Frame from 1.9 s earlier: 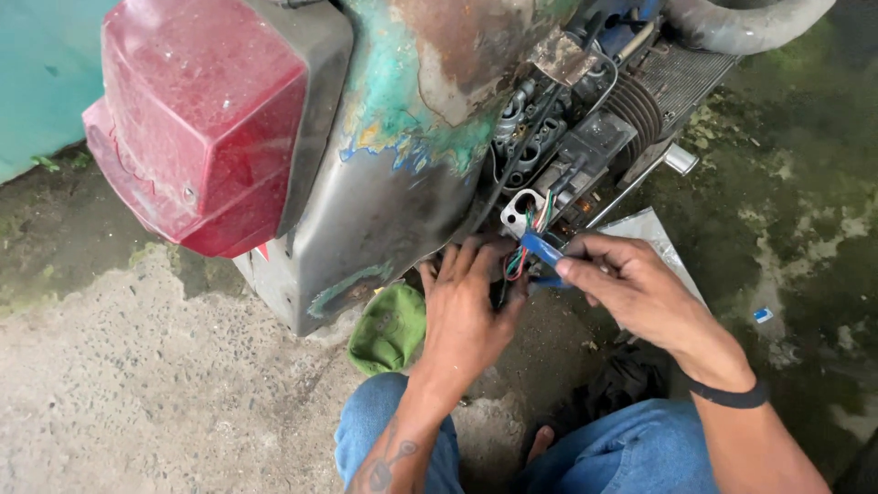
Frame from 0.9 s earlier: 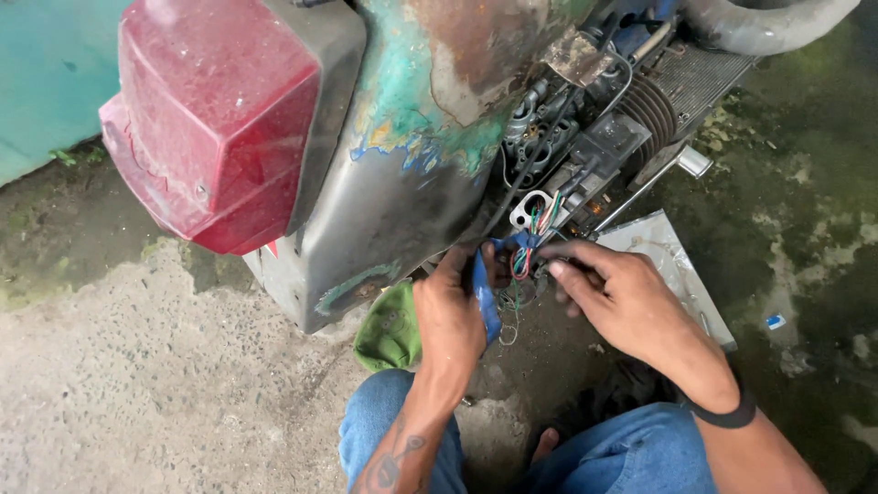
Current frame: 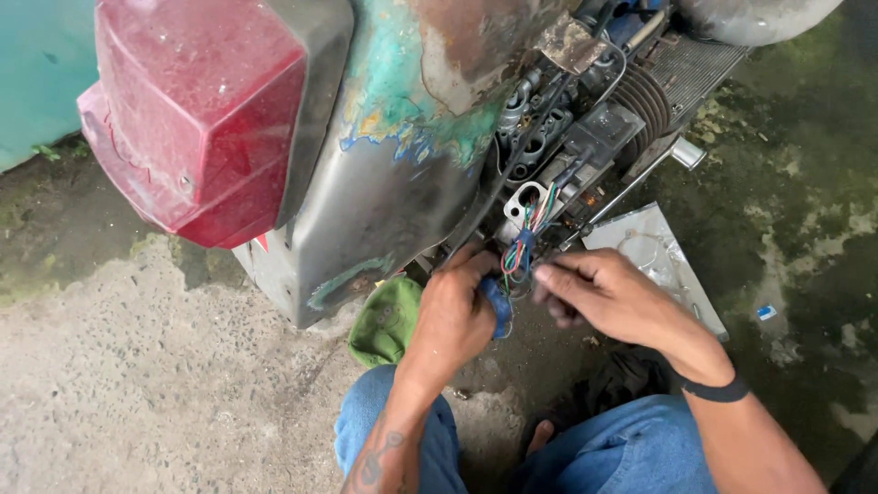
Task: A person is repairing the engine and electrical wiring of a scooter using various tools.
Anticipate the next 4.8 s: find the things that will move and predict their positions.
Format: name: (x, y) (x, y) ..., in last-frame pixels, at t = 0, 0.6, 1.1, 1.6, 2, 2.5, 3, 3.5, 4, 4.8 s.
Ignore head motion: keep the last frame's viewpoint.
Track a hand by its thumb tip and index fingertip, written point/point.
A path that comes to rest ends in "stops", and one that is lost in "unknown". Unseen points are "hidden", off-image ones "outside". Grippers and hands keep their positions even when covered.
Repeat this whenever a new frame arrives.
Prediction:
blue electrical tape strip: (498, 305) (507, 300) (529, 272) (577, 294) (618, 321) (601, 334) (543, 313) (543, 302) (537, 299) (553, 326)
left hand: (484, 281)/(507, 276) (492, 303)/(513, 274) (521, 293)/(524, 245) (518, 278)/(520, 245) (513, 279)/(510, 247) (502, 262)/(514, 260) (498, 259)/(505, 267) (495, 260)/(507, 270) (519, 280)/(518, 247) (496, 261)/(499, 242)
right hand: (539, 275)/(522, 288) (538, 256)/(529, 252) (556, 275)/(550, 278) (573, 289)/(592, 312) (642, 336)/(660, 358) (631, 293)/(619, 304) (545, 270)/(535, 266) (558, 271)/(552, 273) (550, 265)/(539, 268) (540, 260)/(534, 258)

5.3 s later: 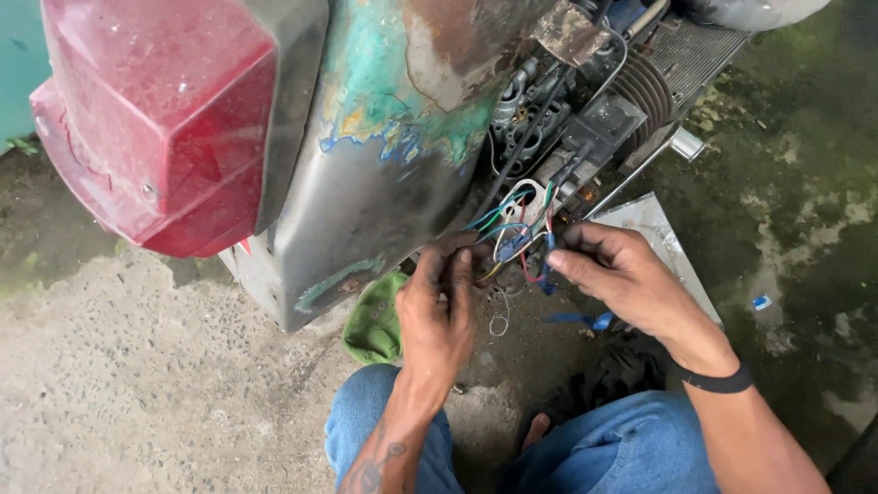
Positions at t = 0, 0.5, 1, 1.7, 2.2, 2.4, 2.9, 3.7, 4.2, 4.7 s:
blue electrical tape strip: (583, 318) (557, 320) (573, 319) (548, 298) (571, 220) (561, 273) (521, 253) (554, 262) (565, 269) (565, 284)
bundle of multicolored wires: (514, 233) (507, 227) (510, 230) (499, 216) (505, 216) (499, 212) (522, 193) (512, 220) (516, 200) (513, 210)
left hand: (464, 254)/(476, 238) (488, 254)/(488, 234) (469, 244)/(474, 226) (452, 226)/(471, 202) (462, 205)/(474, 174) (469, 208)/(469, 173) (502, 173)/(503, 143) (504, 256)/(495, 220) (479, 197)/(476, 191) (486, 258)/(499, 243)
right hand: (556, 261)/(550, 263) (538, 264)/(528, 266) (565, 250)/(562, 272) (553, 225)/(556, 212) (553, 217)/(548, 198) (557, 218)/(548, 201) (524, 249)/(526, 235) (585, 211)/(586, 182) (589, 204)/(600, 156) (555, 220)/(550, 186)

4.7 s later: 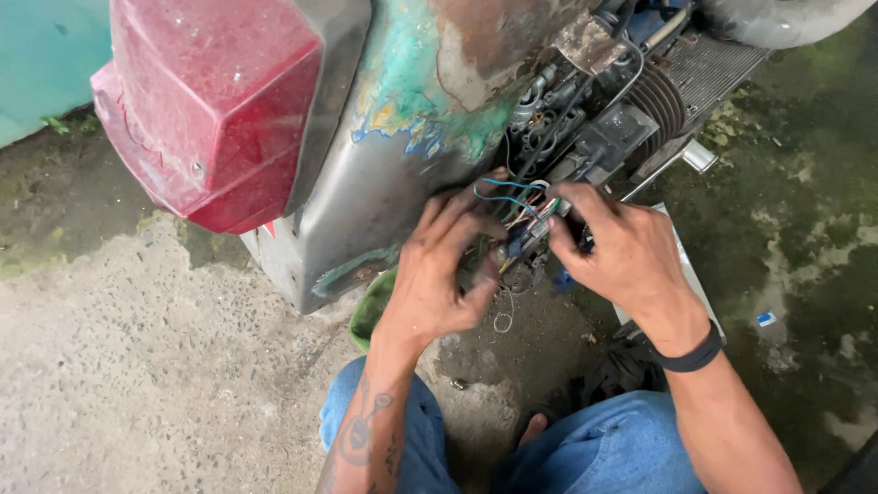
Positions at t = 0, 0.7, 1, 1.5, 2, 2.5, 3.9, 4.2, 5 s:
blue electrical tape strip: (564, 280) (531, 296) (518, 316) (546, 311) (571, 312) (576, 300) (557, 297) (555, 302) (569, 304)
bundle of multicolored wires: (519, 207) (510, 207) (514, 213) (518, 222) (519, 217) (524, 213) (521, 225) stops
left hand: (490, 249)/(503, 235) (482, 221)/(474, 217) (500, 250)/(485, 241) (509, 301)/(483, 243) (479, 242)/(481, 223) (505, 256)/(492, 243) (485, 278)/(482, 255) (491, 298)/(482, 268) (474, 235)/(480, 220)
right hand: (558, 219)/(555, 186) (521, 240)/(518, 229) (518, 259)/(506, 257) (537, 245)/(546, 270) (569, 243)/(556, 272) (583, 230)/(554, 261) (560, 255)/(557, 255) (550, 252)/(543, 255) (580, 241)/(577, 262)

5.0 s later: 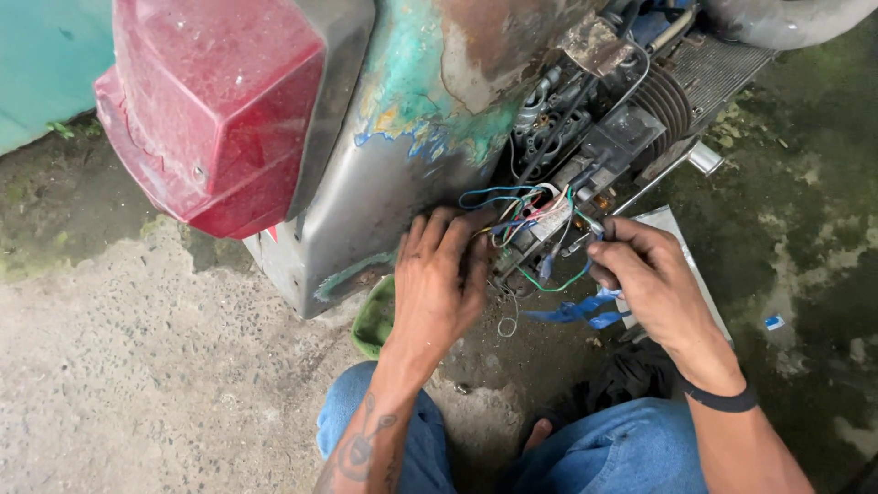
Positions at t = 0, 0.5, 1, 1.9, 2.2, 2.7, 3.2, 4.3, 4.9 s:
blue electrical tape strip: (582, 309) (562, 311) (564, 304) (561, 307) (562, 296) (563, 294) (550, 294) (551, 279) (617, 280)
left hand: (487, 240)/(492, 224) (497, 253)/(497, 242) (515, 272)/(527, 230) (529, 273)/(534, 251) (536, 307)/(534, 256) (500, 301)/(523, 253) (519, 296)/(519, 243) (518, 270)/(515, 270) (601, 326)/(588, 311)
right hand: (592, 246)/(590, 267) (554, 261)/(545, 272) (555, 249)/(552, 262) (562, 236)/(552, 261) (557, 222)/(576, 254) (576, 229)/(574, 239) (555, 232)/(548, 244) (549, 242)/(550, 230) (685, 233)/(669, 226)

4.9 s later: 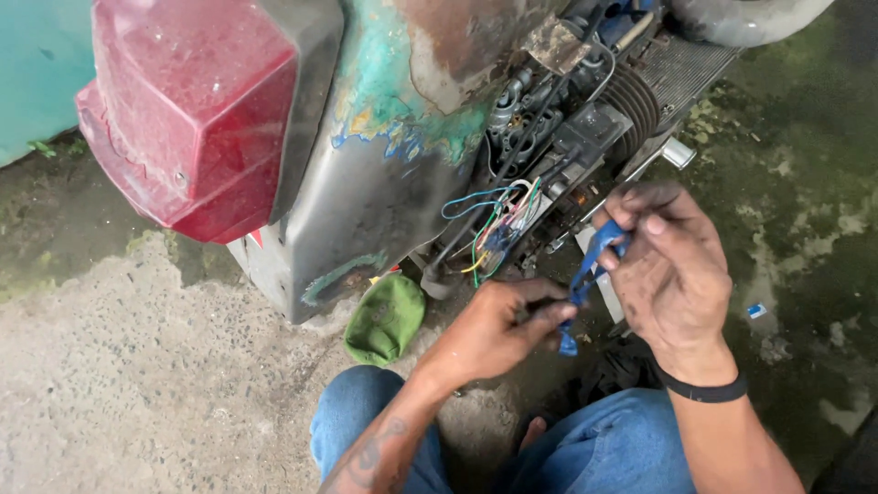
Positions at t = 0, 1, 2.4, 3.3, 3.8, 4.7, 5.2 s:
blue electrical tape strip: (587, 272) (561, 251) (532, 336) (546, 342) (555, 319) (538, 319) (538, 319)
left hand: (575, 317)/(563, 303) (536, 285)/(552, 267) (540, 325)/(541, 317) (552, 328)/(555, 323) (593, 319)/(546, 309) (502, 189)/(493, 189) (477, 195)/(464, 194)
right hand: (645, 222)/(631, 216) (558, 281)/(540, 296) (543, 330)/(555, 324) (548, 330)/(546, 331) (564, 315)/(566, 312) (541, 147)/(537, 116) (605, 125)/(575, 77)

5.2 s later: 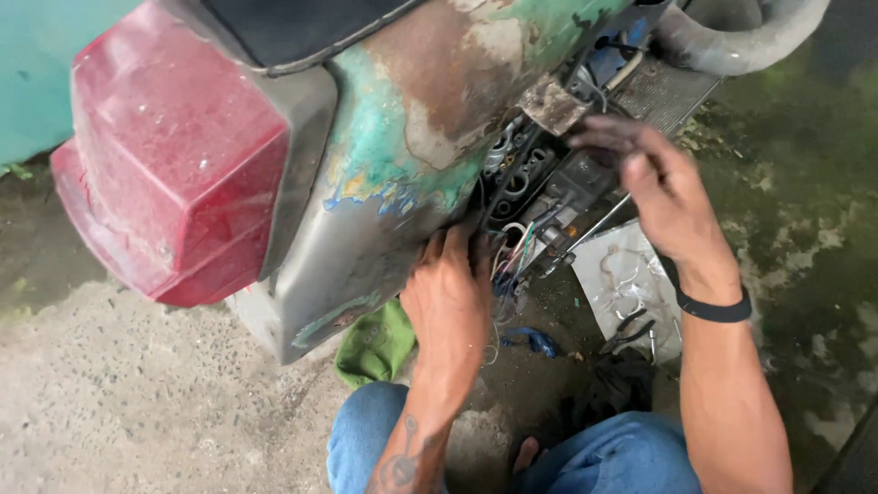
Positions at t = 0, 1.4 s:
left hand: (480, 238)/(467, 236) (607, 203)/(592, 130)
right hand: (615, 182)/(581, 127) (652, 171)/(640, 139)

